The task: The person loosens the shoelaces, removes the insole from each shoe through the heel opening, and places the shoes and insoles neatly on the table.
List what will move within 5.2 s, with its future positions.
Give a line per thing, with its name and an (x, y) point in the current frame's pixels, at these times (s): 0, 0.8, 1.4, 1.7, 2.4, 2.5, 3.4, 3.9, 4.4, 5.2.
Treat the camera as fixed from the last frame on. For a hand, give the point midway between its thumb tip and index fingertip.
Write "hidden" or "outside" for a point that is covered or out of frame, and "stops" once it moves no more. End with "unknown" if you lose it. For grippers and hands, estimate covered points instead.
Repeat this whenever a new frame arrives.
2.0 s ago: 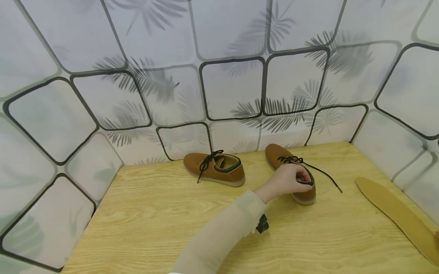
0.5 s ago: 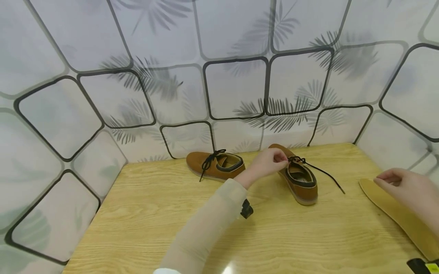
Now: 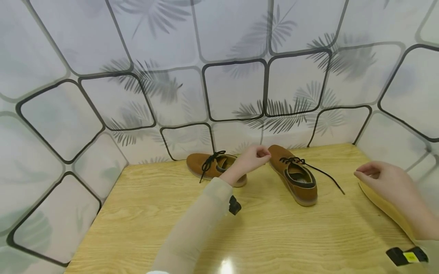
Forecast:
left hand: (270, 157) (240, 149) (222, 146) (214, 146) (199, 151) (197, 152) (181, 162) (179, 164) (185, 162) (190, 162)
right hand: (357, 172) (331, 163) (303, 157) (292, 157) (271, 165) (269, 166) (255, 173) (249, 175) (243, 175) (242, 171)

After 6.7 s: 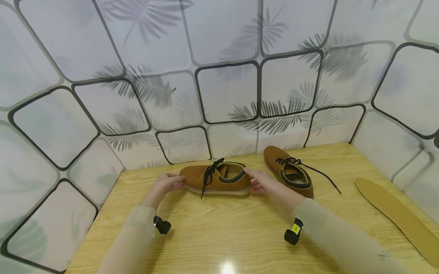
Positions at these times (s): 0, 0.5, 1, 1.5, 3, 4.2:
brown leather shoe: (215, 180) (218, 186) (221, 194) (224, 206) (240, 222) (241, 222)
black shoelace: (211, 170) (213, 176) (217, 186) (221, 198) (238, 213) (239, 214)
left hand: (182, 177) (181, 185) (182, 198) (183, 211) (197, 229) (201, 221)
right hand: (247, 174) (252, 178) (257, 184) (263, 193) (280, 208) (282, 208)

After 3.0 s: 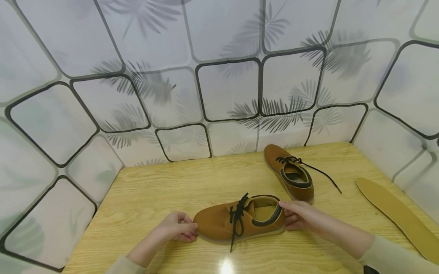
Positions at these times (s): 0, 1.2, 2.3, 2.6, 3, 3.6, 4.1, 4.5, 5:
left hand: (196, 227) (200, 220) stops
right hand: (280, 207) (282, 207) (281, 202) (276, 195) (269, 188) (254, 187) (247, 190) (246, 194) (244, 196)

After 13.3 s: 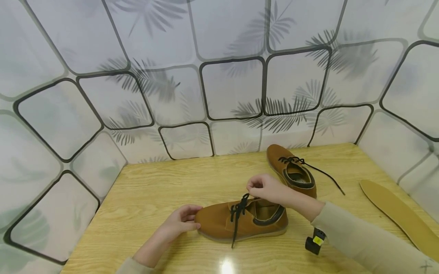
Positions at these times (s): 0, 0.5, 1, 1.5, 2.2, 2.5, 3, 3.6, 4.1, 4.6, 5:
right hand: (250, 193) (246, 202) (249, 202) (250, 198) (246, 202) (248, 201) (252, 198) (250, 195) (247, 200) (251, 193) (251, 188)

